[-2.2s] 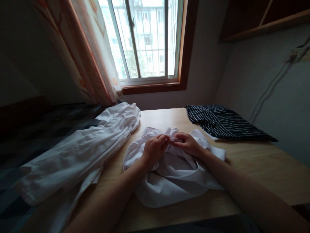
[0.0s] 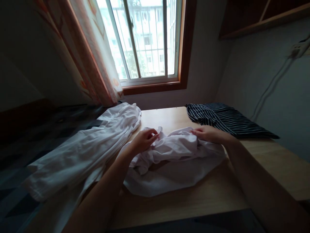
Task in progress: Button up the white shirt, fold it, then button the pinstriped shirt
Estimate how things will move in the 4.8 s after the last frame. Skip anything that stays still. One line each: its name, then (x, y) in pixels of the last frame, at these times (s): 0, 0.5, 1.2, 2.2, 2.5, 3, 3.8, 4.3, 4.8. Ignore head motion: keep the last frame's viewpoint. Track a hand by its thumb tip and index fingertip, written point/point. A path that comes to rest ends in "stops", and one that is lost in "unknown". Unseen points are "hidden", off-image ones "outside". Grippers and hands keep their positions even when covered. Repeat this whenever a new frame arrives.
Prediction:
white button-up shirt: (173, 159) (172, 160) (174, 142) (170, 148) (169, 148) (173, 146) (179, 146) (186, 134) (181, 122)
left hand: (160, 136)/(158, 139) (153, 140)/(150, 135) (135, 120)/(136, 122) (131, 116)/(134, 120) (137, 117)/(138, 121) (147, 122)/(145, 122) (166, 139)/(170, 134) (165, 140)/(169, 138) (116, 108)/(125, 115)
right hand: (190, 131)/(192, 137) (184, 141)/(178, 131) (204, 117)/(204, 114) (187, 138)/(184, 141) (179, 138)/(177, 121) (191, 116)/(190, 115) (182, 124)/(182, 123) (208, 105)/(207, 102) (232, 96)/(228, 90)

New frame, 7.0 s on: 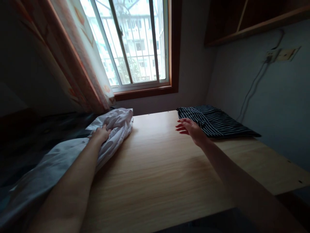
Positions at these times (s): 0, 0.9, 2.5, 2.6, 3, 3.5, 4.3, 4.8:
white button-up shirt: (85, 146) (73, 162) stops
black pinstriped shirt: (216, 122) (215, 121) (164, 161) (164, 165) stops
left hand: (113, 126)/(106, 124) (145, 140)/(146, 132) (131, 149)/(136, 147) (134, 151)/(138, 147) (149, 144)/(155, 137) (152, 148)/(157, 143) (160, 148)/(160, 146) (155, 142)/(154, 143)
right hand: (181, 122)/(178, 123) (201, 123)/(200, 124) (188, 119)/(187, 122) (186, 122)/(186, 125) (169, 139)/(163, 135) (163, 144)/(160, 143) (161, 144)/(162, 145) (162, 142)/(164, 145)

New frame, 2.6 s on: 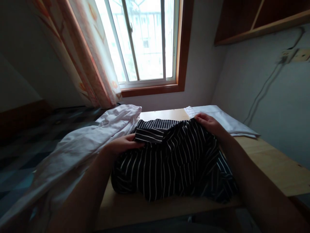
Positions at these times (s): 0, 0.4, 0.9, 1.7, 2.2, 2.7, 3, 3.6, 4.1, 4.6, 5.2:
left hand: (142, 144)/(145, 140) (156, 139)/(161, 133) (157, 143)/(163, 139) (165, 143)/(166, 142) (161, 137)/(160, 139) (151, 135)/(154, 133) (164, 144)/(166, 142) (163, 143)/(165, 139) (165, 144)/(163, 143) (166, 145)/(165, 145) (168, 147)/(166, 147)
right hand: (194, 119)/(193, 122) (175, 135)/(169, 131) (168, 140)/(166, 139) (167, 139)/(168, 141) (169, 138)/(169, 140) (177, 127)/(178, 130) (179, 126)/(180, 129) (180, 127)/(181, 129) (175, 137)/(171, 128) (171, 147)/(164, 141) (171, 147)/(167, 147)

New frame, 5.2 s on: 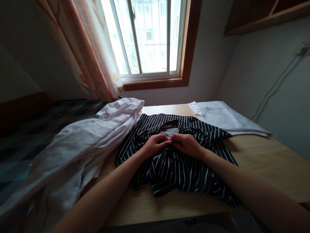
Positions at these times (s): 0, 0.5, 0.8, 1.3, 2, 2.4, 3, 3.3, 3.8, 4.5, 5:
left hand: (172, 143)/(170, 143) (158, 128)/(156, 129) (161, 135)/(164, 133) (169, 141)/(172, 140) (171, 139)/(171, 138) (166, 134)/(165, 136) (159, 129)/(160, 128) (157, 128)/(157, 127) (165, 134)/(167, 133) (170, 141)/(174, 138) (171, 139)/(174, 139)
right hand: (175, 143)/(171, 143) (181, 133)/(184, 133) (183, 130)/(187, 131) (184, 130)/(188, 130) (184, 130)/(188, 129) (187, 127)/(192, 127) (176, 140)/(169, 133) (171, 144)/(172, 144) (173, 136)/(173, 138) (174, 133)/(177, 136) (175, 135)/(176, 137)

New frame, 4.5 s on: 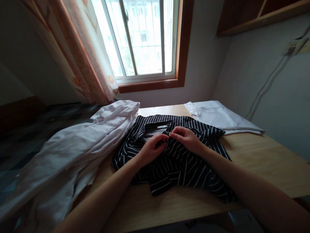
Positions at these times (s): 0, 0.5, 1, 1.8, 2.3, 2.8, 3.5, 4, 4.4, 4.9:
black pinstriped shirt: (171, 155) (171, 156) (171, 156) (170, 158) (165, 147) (168, 151) (168, 152) stops
left hand: (166, 144)/(170, 140) (166, 142)/(170, 141) (168, 142)/(169, 143) (167, 140)/(166, 141) (148, 127)/(147, 131) (161, 138)/(161, 136) (165, 146)/(171, 143) (171, 147)/(173, 144) (171, 146)/(171, 144) (169, 149)/(173, 143)
right hand: (169, 135)/(172, 138) (170, 137)/(172, 139) (171, 141)/(171, 143) (174, 137)/(175, 139) (187, 118)/(188, 119) (183, 121)/(185, 122) (184, 119)/(186, 122) (184, 121)/(184, 124) stops

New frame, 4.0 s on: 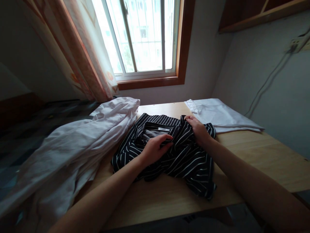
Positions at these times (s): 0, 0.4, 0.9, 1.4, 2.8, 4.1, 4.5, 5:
black pinstriped shirt: (170, 150) (169, 151) (169, 150) (168, 150) (168, 153) (161, 140) (163, 144) (163, 145)
left hand: (172, 144)/(173, 140) (171, 142)/(172, 141) (170, 146)/(173, 140) (170, 143)/(172, 140) (169, 137)/(168, 135) (147, 125)/(145, 126) (164, 138)/(168, 137) (167, 142)/(170, 139)
right hand: (185, 118)/(184, 121) (184, 119)/(184, 121) (185, 119)/(185, 120) (184, 119)/(184, 121) (173, 136)/(175, 138) (191, 111)/(191, 117) (187, 116)/(186, 122) (188, 114)/(187, 120)

